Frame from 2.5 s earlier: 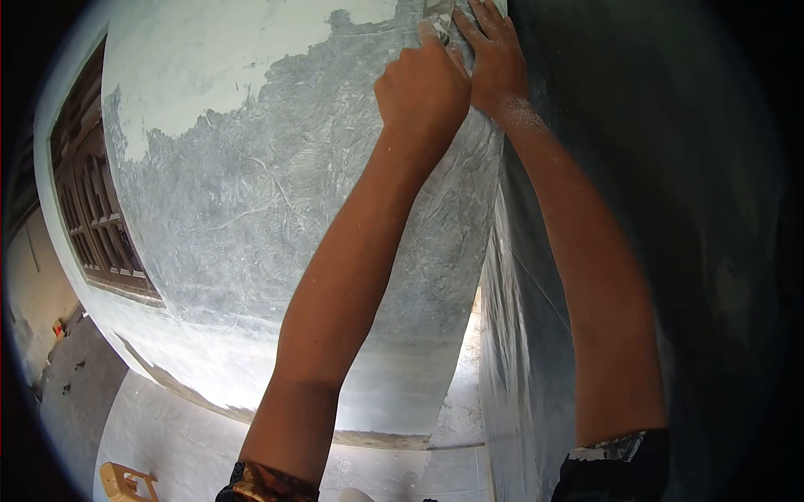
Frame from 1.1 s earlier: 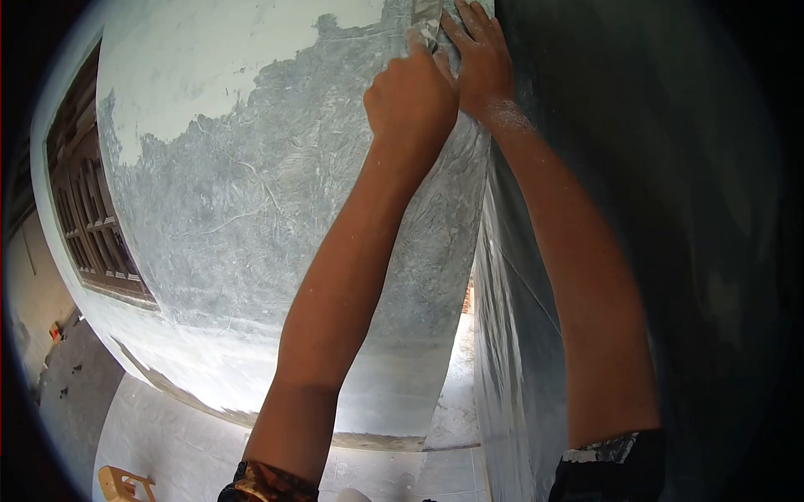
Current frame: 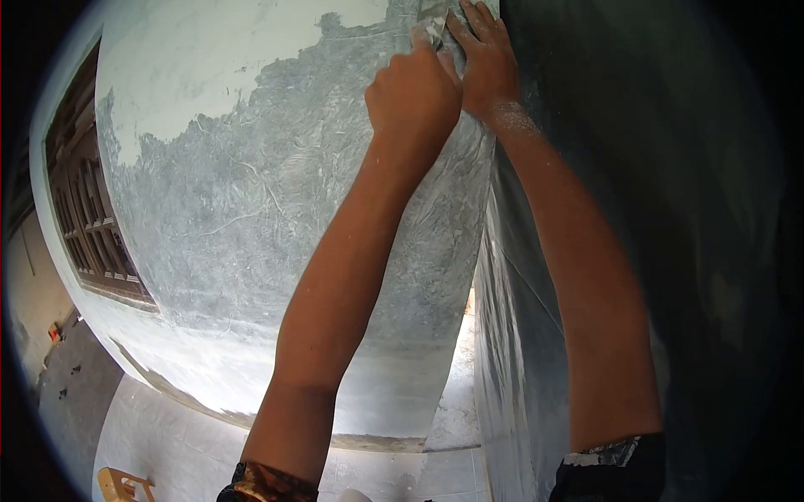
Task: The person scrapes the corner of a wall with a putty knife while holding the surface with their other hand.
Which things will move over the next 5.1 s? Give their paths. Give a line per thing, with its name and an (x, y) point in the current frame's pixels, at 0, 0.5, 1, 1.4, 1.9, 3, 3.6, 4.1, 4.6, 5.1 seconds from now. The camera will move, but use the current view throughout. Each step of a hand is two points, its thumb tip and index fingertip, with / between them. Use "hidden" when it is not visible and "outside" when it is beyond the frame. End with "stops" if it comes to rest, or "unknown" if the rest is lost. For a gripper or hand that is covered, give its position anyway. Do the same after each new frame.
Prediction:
metal putty knife: (431, 26) (431, 34) (431, 21) (433, 18) (431, 22) (433, 17) (435, 31) (433, 15) (426, 21) (413, 31)
left hand: (446, 61)/(417, 40) (447, 63)/(418, 47) (444, 56)/(414, 37) (447, 53)/(418, 33) (445, 58)/(416, 37) (449, 53)/(420, 41) (452, 64)/(421, 42) (449, 50)/(416, 31) (443, 56)/(411, 35) (423, 65)/(395, 41)

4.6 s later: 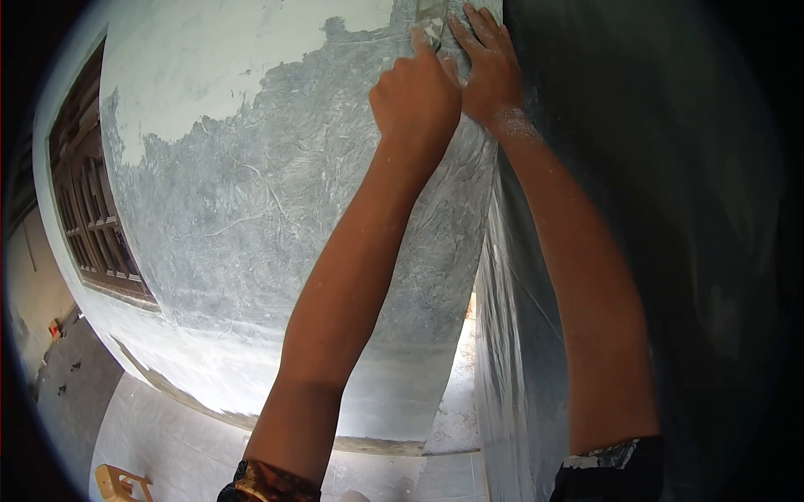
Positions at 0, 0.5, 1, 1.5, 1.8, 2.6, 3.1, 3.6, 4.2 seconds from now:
metal putty knife: (430, 26) (417, 37) (406, 21) (407, 14) (407, 13) (407, 19) outside outside (422, 14)
left hand: (446, 62)/(414, 40) (427, 71)/(399, 46) (419, 59)/(392, 33) (420, 53)/(393, 29) (418, 50)/(391, 25) (421, 62)/(389, 27) (428, 35)/(399, 9) (439, 38)/(404, 6) (441, 57)/(401, 18)

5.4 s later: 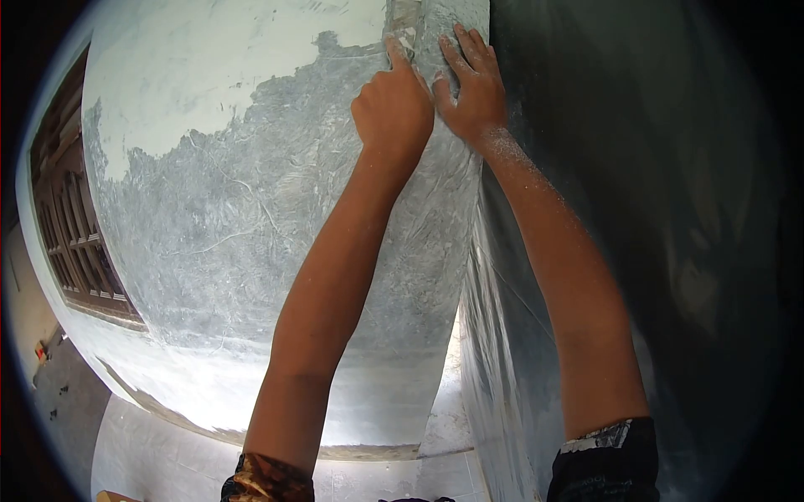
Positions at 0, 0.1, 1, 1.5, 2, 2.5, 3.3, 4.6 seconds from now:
metal putty knife: (403, 34) (400, 13) (413, 6) (416, 6) (409, 26) (401, 29) (400, 10) (419, 3)
left hand: (418, 71)/(385, 38) (415, 55)/(382, 21) (435, 52)/(395, 11) (435, 49)/(397, 11) (423, 63)/(391, 29) (412, 65)/(381, 36) (413, 46)/(382, 15) (435, 48)/(399, 9)

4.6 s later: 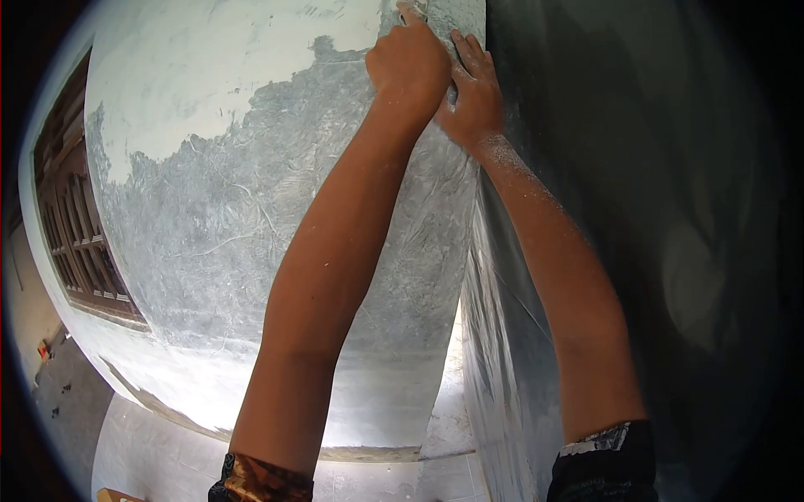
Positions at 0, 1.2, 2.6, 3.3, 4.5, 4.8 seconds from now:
metal putty knife: (413, 6) (398, 24) (402, 46) (406, 34) (403, 36) (401, 23)
left hand: (431, 51)/(394, 13) (416, 64)/(383, 32) (415, 95)/(381, 52) (424, 89)/(383, 40) (417, 78)/(386, 47) (416, 63)/(384, 32)

